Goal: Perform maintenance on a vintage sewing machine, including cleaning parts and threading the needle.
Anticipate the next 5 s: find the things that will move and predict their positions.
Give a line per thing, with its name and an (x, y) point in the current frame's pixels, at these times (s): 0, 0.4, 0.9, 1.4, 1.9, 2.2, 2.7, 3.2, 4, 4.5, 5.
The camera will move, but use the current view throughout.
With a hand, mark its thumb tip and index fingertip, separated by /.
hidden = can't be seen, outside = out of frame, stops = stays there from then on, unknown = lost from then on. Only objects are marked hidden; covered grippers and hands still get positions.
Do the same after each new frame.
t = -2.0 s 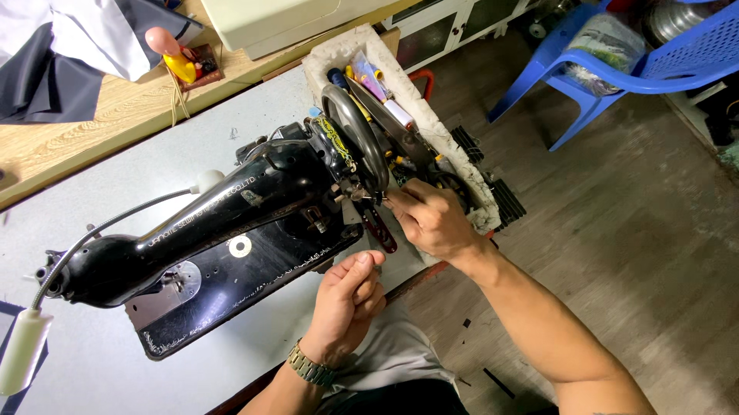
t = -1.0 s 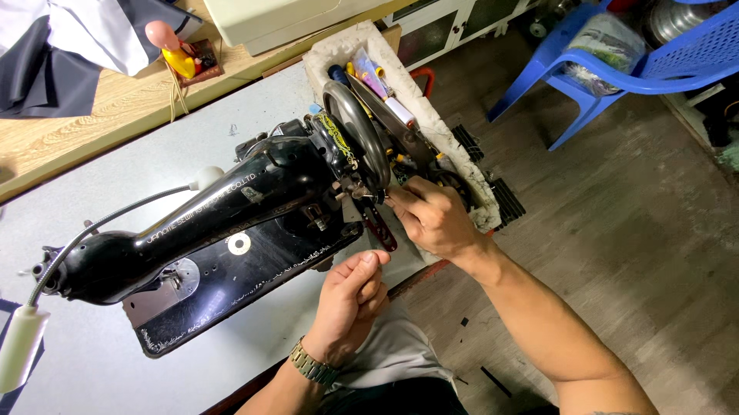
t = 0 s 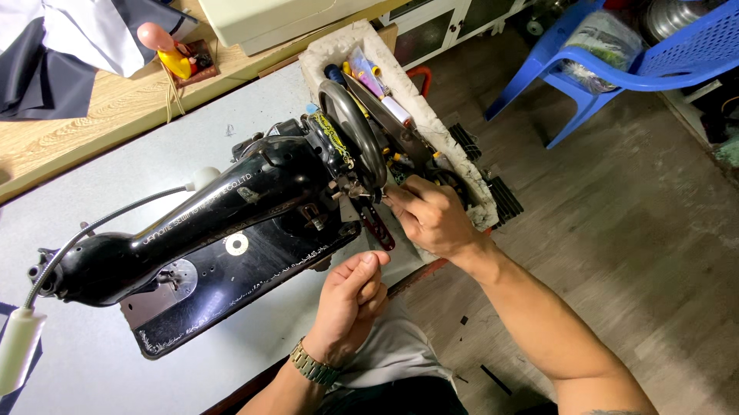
thin metal rod: (379, 196) (378, 196) (379, 196) (379, 196) (379, 196) (379, 195) (366, 223) (361, 243) (262, 265) (280, 256) (280, 256)
small metal bobbin: (374, 194) (374, 194) (375, 195) (377, 195) (376, 195) (378, 195) (383, 223) (379, 243) (199, 311) (217, 301) (235, 290)
red-handled thread snips: (376, 227) (376, 227) (376, 227) (376, 227) (376, 227) (376, 227) (376, 227) (376, 227) (376, 227) (332, 266) (278, 313)
left hand: (373, 256)/(388, 260) (371, 257)/(387, 260) (371, 257)/(386, 261) (371, 258)/(387, 260) (370, 257)/(385, 261) (368, 254)/(384, 259) (370, 270)/(387, 276) (371, 277)/(386, 275) (209, 315)/(209, 298) (221, 315)/(217, 287) (232, 301)/(229, 274)
right hand: (390, 196)/(380, 185) (389, 196)/(383, 189) (389, 196)/(380, 186) (391, 195)/(380, 185) (390, 194)/(378, 184) (389, 197)/(379, 184) (407, 215)/(394, 211) (410, 227)/(393, 230) (308, 270)/(283, 259) (374, 227)/(382, 228) (274, 331)/(296, 325)

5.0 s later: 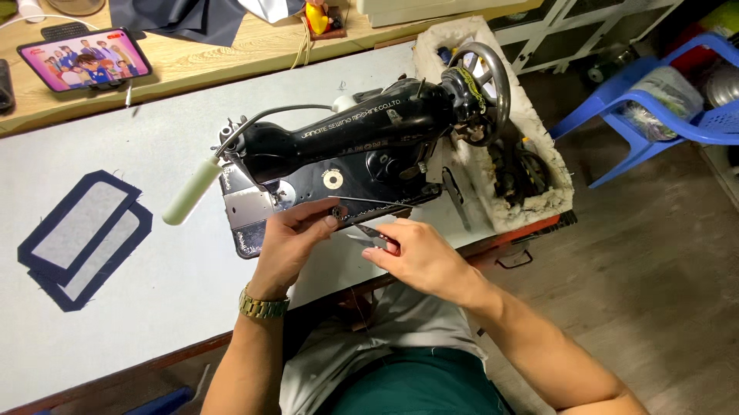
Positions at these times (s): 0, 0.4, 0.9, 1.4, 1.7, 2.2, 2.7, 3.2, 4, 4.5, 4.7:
thin metal rod: (372, 202) (372, 202) (372, 202) (372, 202) (372, 202) (372, 202) (372, 202) (372, 202) (375, 206) (378, 210) (424, 199)
small metal bobbin: (339, 212) (343, 216) (338, 213) (557, 140) (509, 81) hidden hidden hidden hidden hidden hidden
small metal bobbin: hidden hidden hidden hidden hidden hidden hidden (496, 191) (411, 201) (363, 206) (432, 204)
red-handled thread snips: (375, 237) (366, 235) (364, 222) (393, 223) stops
left hand: (338, 219)/(335, 199) (344, 223)/(342, 202) (342, 221)/(338, 206) (447, 226)/(448, 224) (440, 217)/(442, 219) (430, 213)/(434, 215) (452, 218)/(456, 220) (485, 213)/(481, 176) (283, 225)/(292, 214) (317, 207)/(360, 195) (377, 224)/(387, 220)
right hand: (368, 253)/(385, 254) (355, 245)/(382, 255) (367, 233)/(374, 217) (554, 152)/(556, 140) (511, 91)/(506, 76) (482, 82)/(486, 94) (492, 152)/(495, 161) (506, 208)/(501, 190) (353, 211)/(352, 199) (396, 214)/(376, 202) (440, 217)/(430, 205)

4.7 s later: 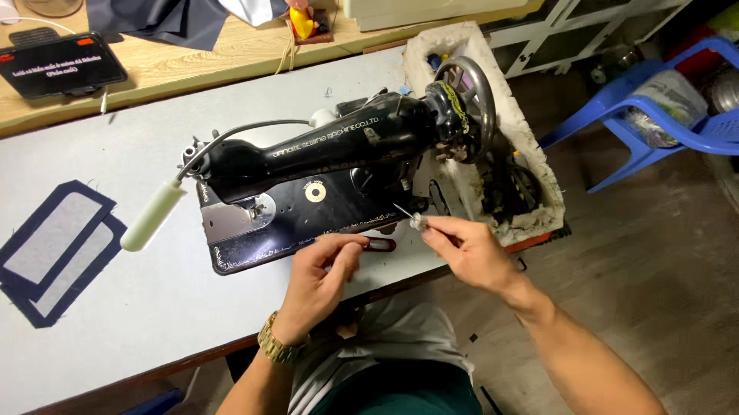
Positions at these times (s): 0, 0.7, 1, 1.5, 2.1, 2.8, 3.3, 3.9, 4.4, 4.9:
thin metal rod: (410, 216) (398, 206) (426, 179) (416, 197) (476, 149) (429, 178) (441, 234) (399, 276) (427, 233) (448, 200)
small metal bobbin: (418, 221) (405, 212) (433, 186) (426, 202) (474, 146) (432, 180) (410, 216) (413, 274) (435, 244) (461, 206)
left hand: (358, 245)/(369, 239) (414, 264)/(413, 264) (378, 249)/(385, 256) (409, 259)/(402, 206) (326, 242)/(345, 251) (394, 232)/(407, 227) (399, 205)/(414, 209) (405, 236)/(409, 240) (434, 270)/(428, 279) (456, 254)/(459, 264)
right hand: (426, 236)/(416, 222) (406, 230)/(418, 240) (430, 206)/(442, 223) (426, 229)/(431, 237) (454, 184)/(468, 188) (425, 212)/(429, 205) (431, 198)/(427, 252) (420, 283)/(430, 280) (442, 264)/(457, 267) (465, 221)/(462, 215)

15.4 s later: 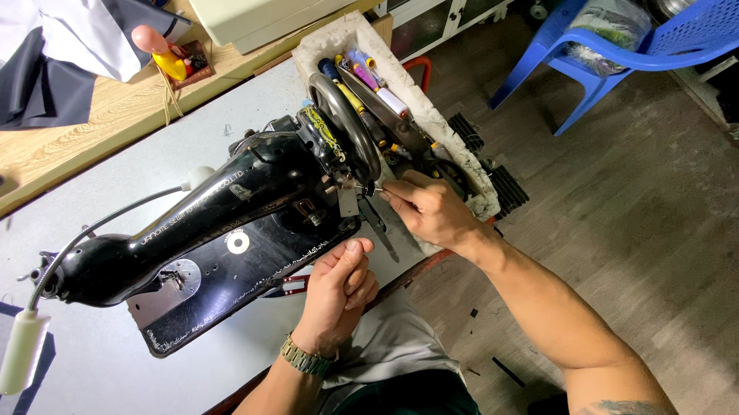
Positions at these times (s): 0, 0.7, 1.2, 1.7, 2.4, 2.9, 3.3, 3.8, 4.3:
thin metal rod: (379, 190) (379, 190) (379, 189) (378, 190) (378, 190) (378, 190) (376, 189) (358, 215) (279, 311)
small metal bobbin: (368, 188) (368, 187) (369, 187) (367, 188) (367, 188) (367, 189) (368, 187) (378, 214) (253, 325)
left hand: (358, 243)/(372, 249) (363, 245)/(376, 251) (364, 245)/(378, 250) (359, 244)/(374, 250) (360, 245)/(375, 251) (360, 244)/(375, 250) (360, 245)/(374, 251) (341, 285)/(335, 260) (256, 333)/(256, 322)
right hand: (385, 196)/(380, 190) (384, 196)/(379, 189) (385, 195)/(382, 189) (384, 195)/(379, 187) (383, 195)/(376, 188) (382, 195)/(376, 186) (382, 195)/(376, 187) (395, 210)/(386, 208) (310, 298)/(312, 299)

